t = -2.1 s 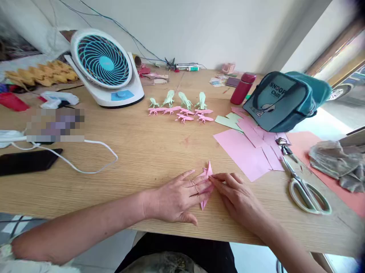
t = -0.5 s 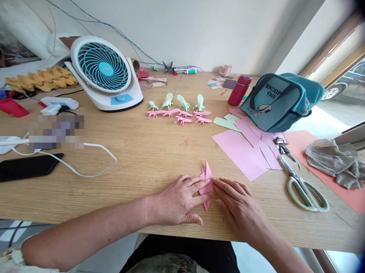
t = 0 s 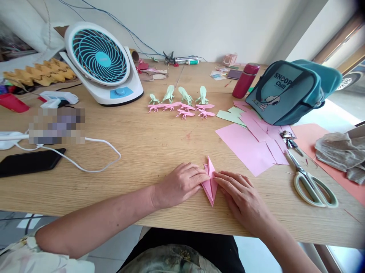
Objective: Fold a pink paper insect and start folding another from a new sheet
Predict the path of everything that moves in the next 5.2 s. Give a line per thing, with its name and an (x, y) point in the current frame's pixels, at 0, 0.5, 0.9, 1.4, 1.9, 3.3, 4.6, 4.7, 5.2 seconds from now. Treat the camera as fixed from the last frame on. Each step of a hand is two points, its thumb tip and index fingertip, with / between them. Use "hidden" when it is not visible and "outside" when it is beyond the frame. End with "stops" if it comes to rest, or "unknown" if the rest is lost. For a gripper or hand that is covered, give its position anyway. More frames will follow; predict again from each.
left hand: (203, 186)/(211, 181) (206, 176)/(207, 180) (205, 171)/(206, 164) (199, 176)/(208, 174) (196, 199)/(209, 172) (192, 205)/(207, 175) (201, 208)/(209, 171) (202, 207)/(210, 170) (207, 200)/(212, 165)
right hand: (224, 191)/(212, 178) (223, 193)/(210, 183) (226, 196)/(208, 182) (221, 195)/(209, 180) (221, 195)/(209, 183) (212, 210)/(203, 189) stops

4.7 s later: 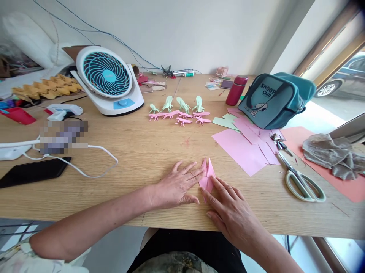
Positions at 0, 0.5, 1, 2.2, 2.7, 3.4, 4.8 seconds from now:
left hand: (202, 206)/(208, 172) (207, 200)/(210, 167) (207, 196)/(209, 166) (209, 193)/(210, 167) (208, 204)/(209, 173) (208, 203)/(207, 179) (203, 198)/(202, 180)

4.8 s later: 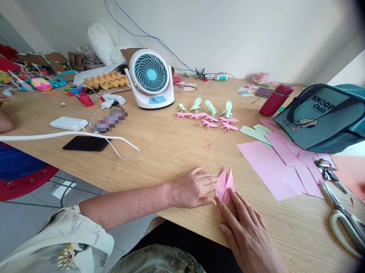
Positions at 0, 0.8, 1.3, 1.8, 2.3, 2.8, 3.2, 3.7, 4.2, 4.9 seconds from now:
folded pink origami paper: (225, 190) (224, 190) (221, 188) stops
left hand: (217, 207)/(219, 188) (223, 205)/(222, 187) (218, 203)/(229, 185) (213, 192)/(218, 189) (210, 193)/(220, 188) (213, 190)/(220, 188) (213, 189)/(221, 186) (221, 192)/(218, 189) stops
right hand: (223, 223)/(218, 199) (222, 221)/(223, 195) (240, 201)/(231, 193) (234, 198)/(229, 197) (233, 196)/(227, 186) (232, 197)/(227, 190) (224, 192)/(221, 192) (224, 194)/(221, 197) (227, 197)/(222, 198) (227, 195)/(224, 198)

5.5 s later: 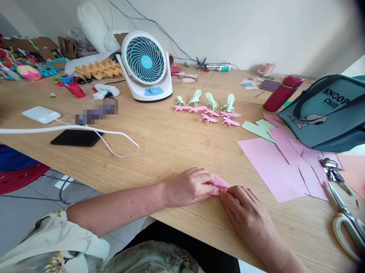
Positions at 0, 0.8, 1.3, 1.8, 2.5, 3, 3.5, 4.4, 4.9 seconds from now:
left hand: (219, 194)/(219, 191) (217, 192)/(211, 191) (216, 193)/(214, 193) (215, 193)/(212, 193) (213, 191)/(210, 193) (214, 193)/(213, 193) (215, 192)/(213, 194) (216, 191)/(214, 190) (218, 187)/(219, 189)
right hand: (227, 199)/(221, 199) (229, 199)/(216, 191) (229, 199)/(220, 199) (223, 195)/(217, 199) (230, 195)/(223, 195) (227, 198)/(218, 196) (226, 197)/(214, 190) (228, 197)/(222, 195) (223, 193)/(219, 195)

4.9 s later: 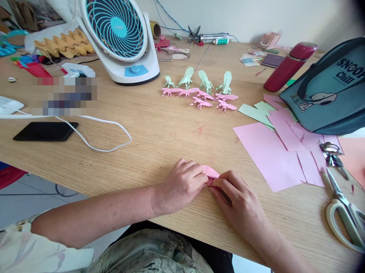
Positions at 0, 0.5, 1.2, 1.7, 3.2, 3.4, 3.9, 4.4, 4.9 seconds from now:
left hand: (209, 182)/(210, 183) (207, 179)/(202, 183) (206, 179)/(200, 182) (201, 177)/(199, 180) (200, 178)/(198, 180) (200, 178)/(198, 180) (200, 178)/(197, 180) (200, 177)/(200, 179) (203, 185)/(207, 179)
right hand: (214, 188)/(210, 189) (227, 192)/(221, 191) (224, 188)/(220, 190) (223, 185)/(221, 191) (225, 207)/(216, 187) (224, 205)/(215, 185) (224, 204)/(217, 185) (226, 203)/(219, 184) (226, 202)/(219, 184)

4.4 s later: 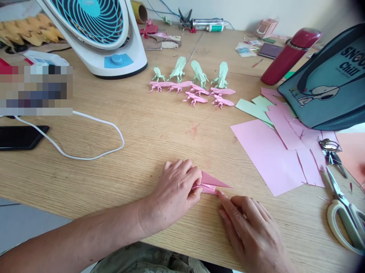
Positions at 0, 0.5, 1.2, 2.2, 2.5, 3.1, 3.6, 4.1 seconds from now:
folded pink origami paper: (208, 183) (205, 181) (201, 182) (204, 179) (204, 179) (204, 179) (201, 177) (200, 177)
left hand: (196, 184)/(197, 186) (200, 196)/(205, 187) (199, 198)/(208, 188) (197, 183)/(202, 187) (197, 181)/(202, 188) (197, 181)/(199, 185) (192, 194)/(207, 189) (190, 213)/(204, 189)
right hand: (226, 213)/(218, 192) (226, 212)/(218, 192) (218, 189)/(203, 184) (214, 191)/(206, 191) (214, 192)/(201, 185) (214, 192)/(200, 185) (215, 191)/(203, 191) (215, 192)/(204, 192)

